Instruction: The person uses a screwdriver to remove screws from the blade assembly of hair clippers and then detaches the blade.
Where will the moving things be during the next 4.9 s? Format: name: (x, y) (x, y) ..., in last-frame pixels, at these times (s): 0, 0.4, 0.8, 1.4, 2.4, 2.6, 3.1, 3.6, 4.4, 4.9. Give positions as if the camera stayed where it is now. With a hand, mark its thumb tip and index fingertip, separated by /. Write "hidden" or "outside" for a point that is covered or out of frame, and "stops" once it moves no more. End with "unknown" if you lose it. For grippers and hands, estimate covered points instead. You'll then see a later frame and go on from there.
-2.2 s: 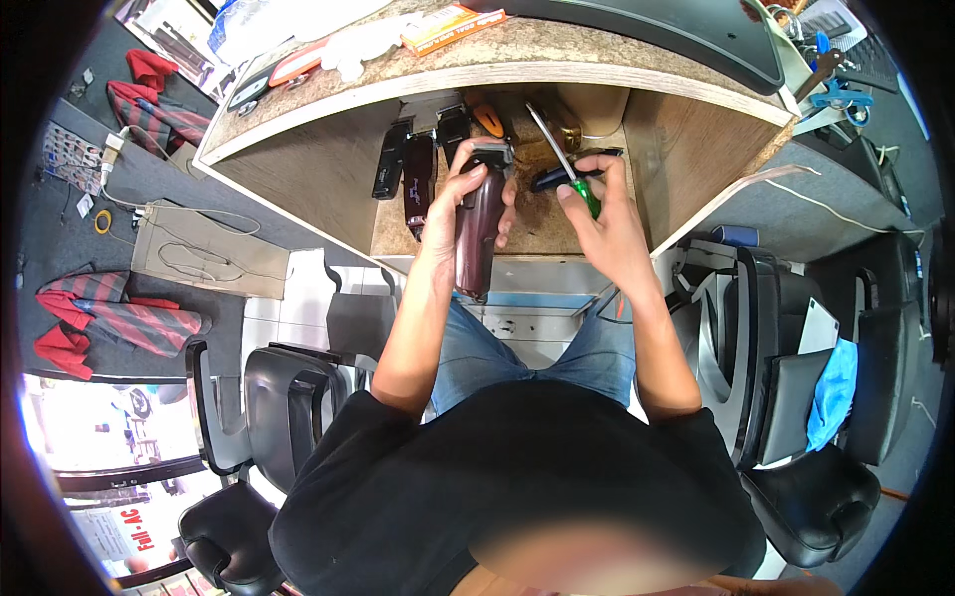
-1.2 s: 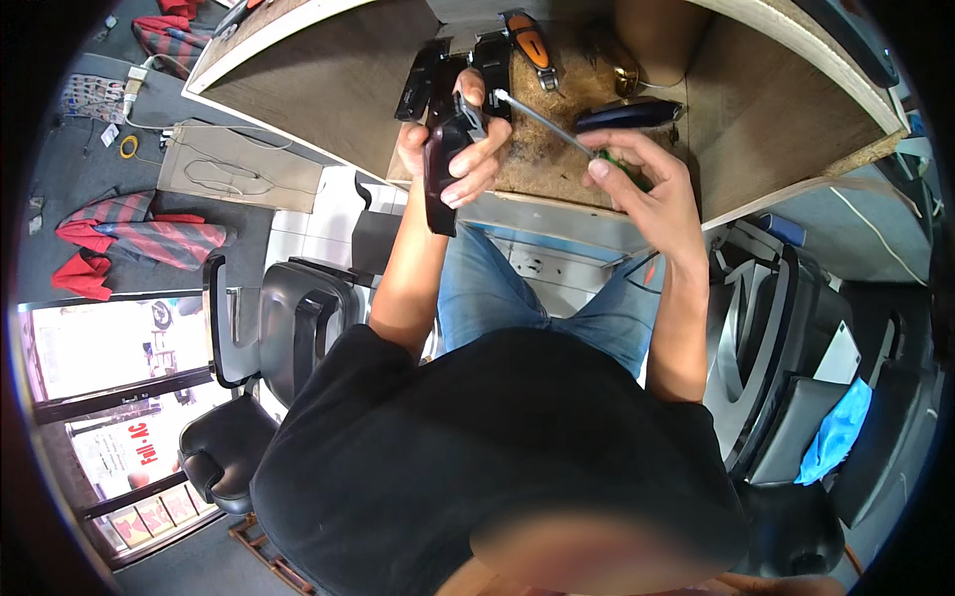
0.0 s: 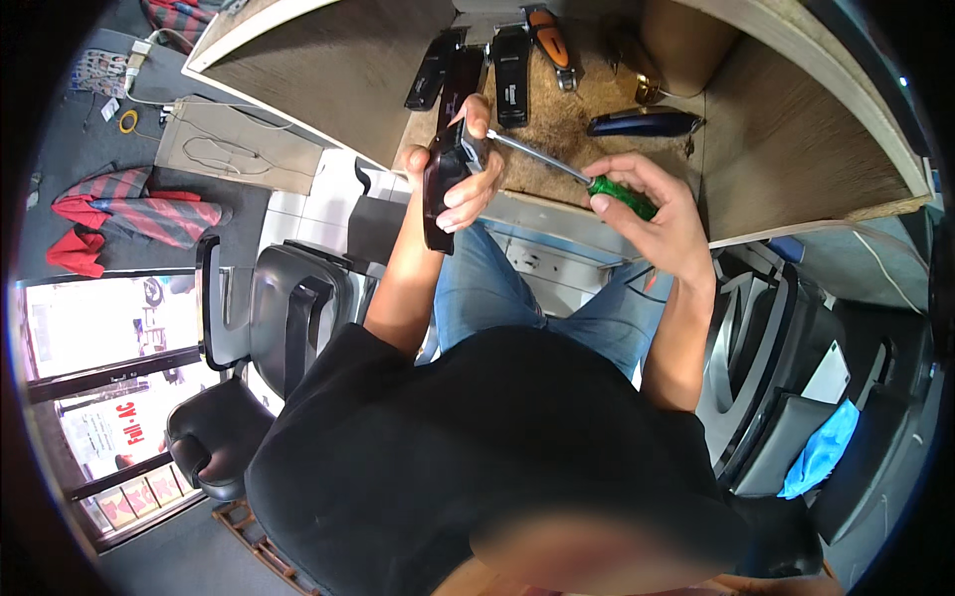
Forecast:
maroon hair clipper: (445, 182) (445, 183) (457, 148) (508, 154) (496, 199) (491, 188) (490, 182) (481, 175) (481, 180) (485, 189)
green-handled screwdriver: (583, 179) (585, 177) (618, 135) (628, 125) (614, 127) (614, 127) (627, 131) (630, 232) (634, 234) (628, 243)
left hand: (409, 164)/(475, 128) (404, 156)/(472, 125) (429, 88)/(493, 67) (489, 78)/(545, 105) (481, 155)/(531, 130) (468, 114)/(525, 115) (465, 101)/(531, 109) (512, 185)/(523, 136) (518, 205)/(524, 150) (522, 254)/(523, 175)
right hand: (594, 202)/(589, 174) (596, 202)/(590, 172) (623, 175)/(623, 132) (636, 158)/(635, 128) (628, 159)/(620, 124) (628, 159)/(620, 124) (638, 160)/(642, 128) (634, 259)/(647, 231) (642, 262)/(652, 237) (642, 273)/(649, 246)

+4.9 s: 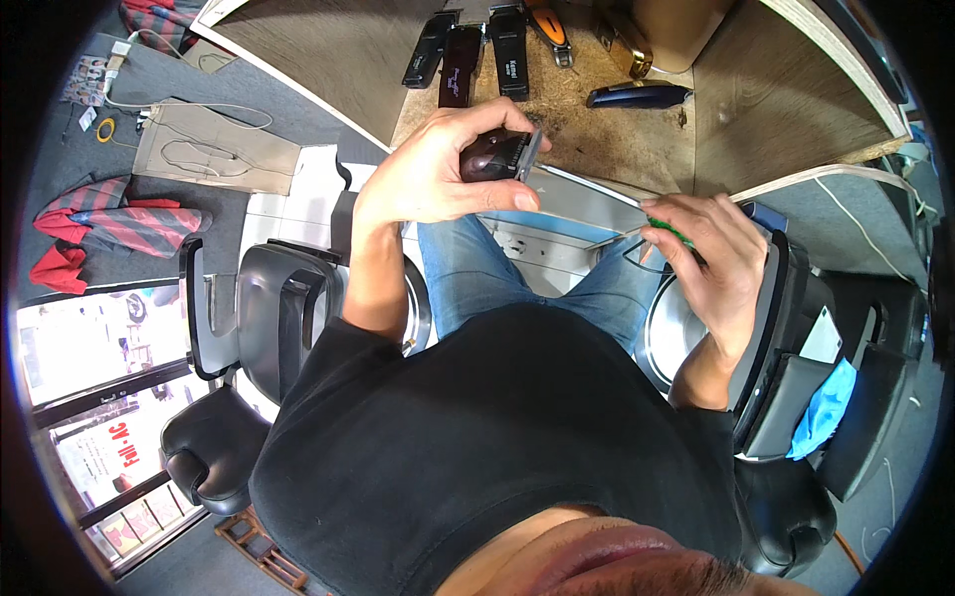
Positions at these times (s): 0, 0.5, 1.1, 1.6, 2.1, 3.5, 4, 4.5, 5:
maroon hair clipper: (489, 159) (474, 151) (478, 152) (478, 152) (479, 155) (506, 175) (583, 180) (591, 211) (585, 217)
green-handled screwdriver: (634, 207) (644, 217) (625, 218) (624, 222) (624, 223) (614, 224) (639, 224) (656, 238) (646, 243)
left hand: (531, 223)/(526, 145) (506, 199)/(527, 115) (511, 204)/(534, 118) (511, 200)/(533, 119) (507, 207)/(533, 123) (534, 115)/(544, 102) (524, 102)/(560, 102) (517, 105)/(606, 125) (517, 106)/(618, 132)
right hand: (650, 235)/(656, 208) (649, 241)/(648, 216) (627, 248)/(637, 214) (628, 257)/(640, 220) (624, 254)/(635, 218) (559, 273)/(590, 240) (570, 247)/(610, 239) (599, 289)/(630, 254) (586, 302)/(622, 259)

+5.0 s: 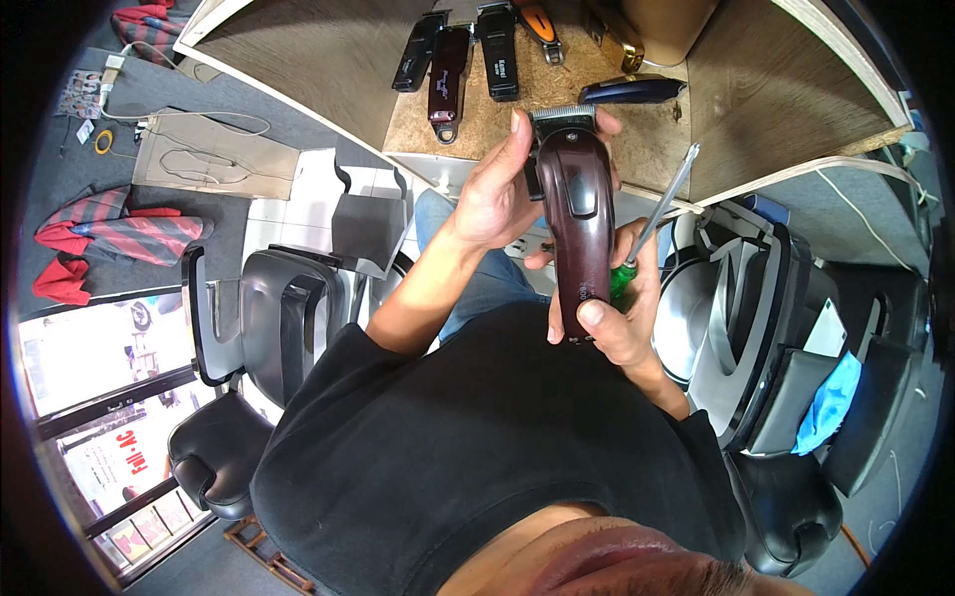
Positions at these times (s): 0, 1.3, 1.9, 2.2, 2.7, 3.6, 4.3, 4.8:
maroon hair clipper: (577, 218) (592, 222) (588, 218) (567, 207) (560, 130) (527, 120) stops
green-handled screwdriver: (640, 241) (650, 239) (642, 235) (630, 229) (593, 151) (629, 91) stops
left hand: (504, 108)/(609, 129) (517, 154)/(598, 110) (565, 219)/(586, 109) (542, 218)/(576, 110) (549, 104)/(581, 120) (516, 81)/(555, 99) stops
right hand: (580, 304)/(617, 258) (604, 292)/(624, 250) (590, 280)/(620, 247) (573, 280)/(604, 245) (553, 186)/(589, 171) (610, 111)/(620, 117) stops

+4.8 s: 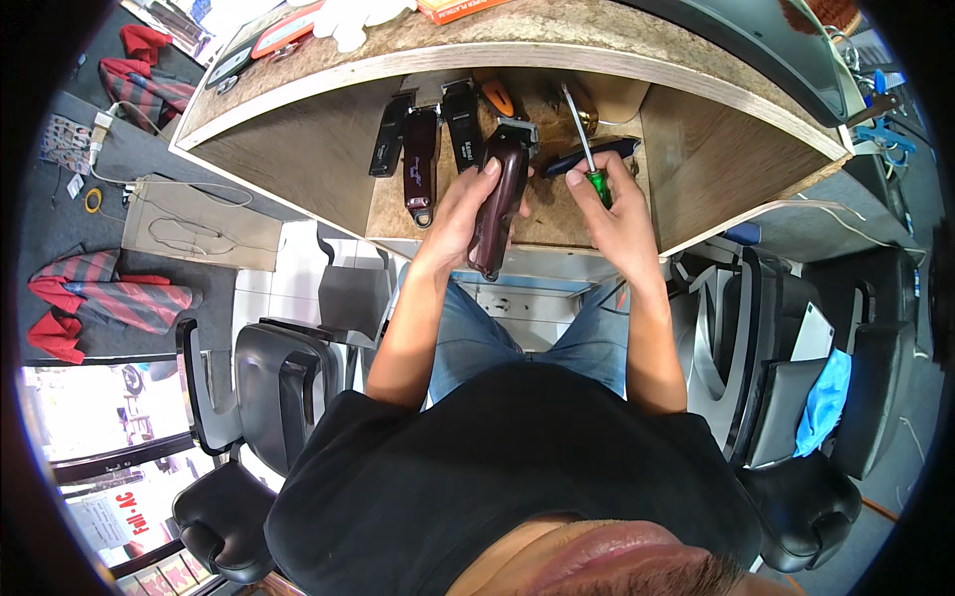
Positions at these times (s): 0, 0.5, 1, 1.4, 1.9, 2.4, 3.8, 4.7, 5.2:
maroon hair clipper: (500, 198) (501, 198) (502, 200) (505, 203) (505, 205) (504, 204) (487, 201) (452, 217) (457, 212)
left hand: (488, 161)/(524, 175) (491, 161)/(528, 178) (497, 163)/(531, 182) (512, 179)/(531, 184) (511, 180)/(534, 182) (508, 178)/(535, 186) (455, 157)/(510, 178) (410, 167)/(508, 181) (397, 147)/(501, 151)

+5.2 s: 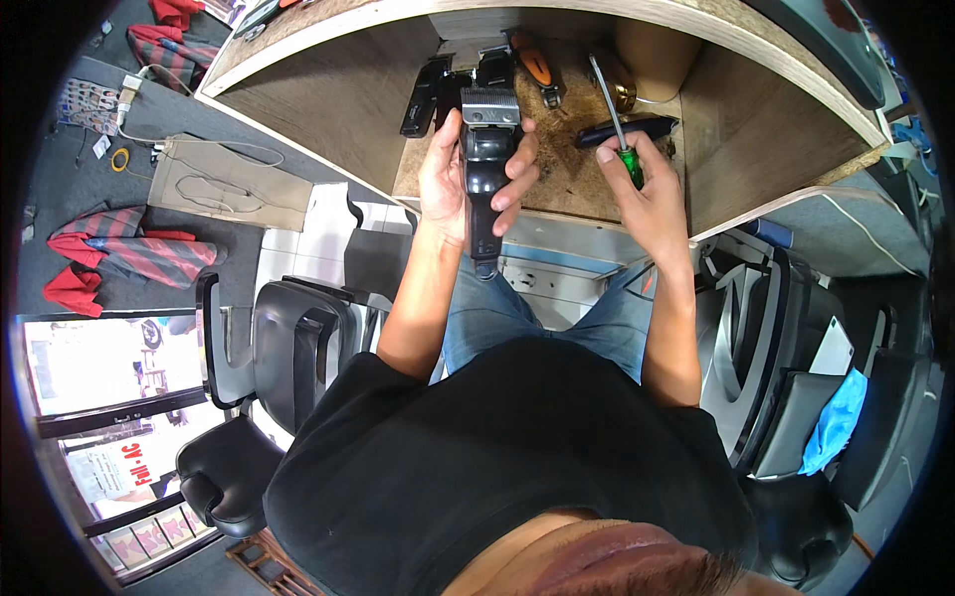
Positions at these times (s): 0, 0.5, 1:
left hand: (428, 108)/(535, 118) (438, 127)/(524, 126) (465, 99)/(543, 127)

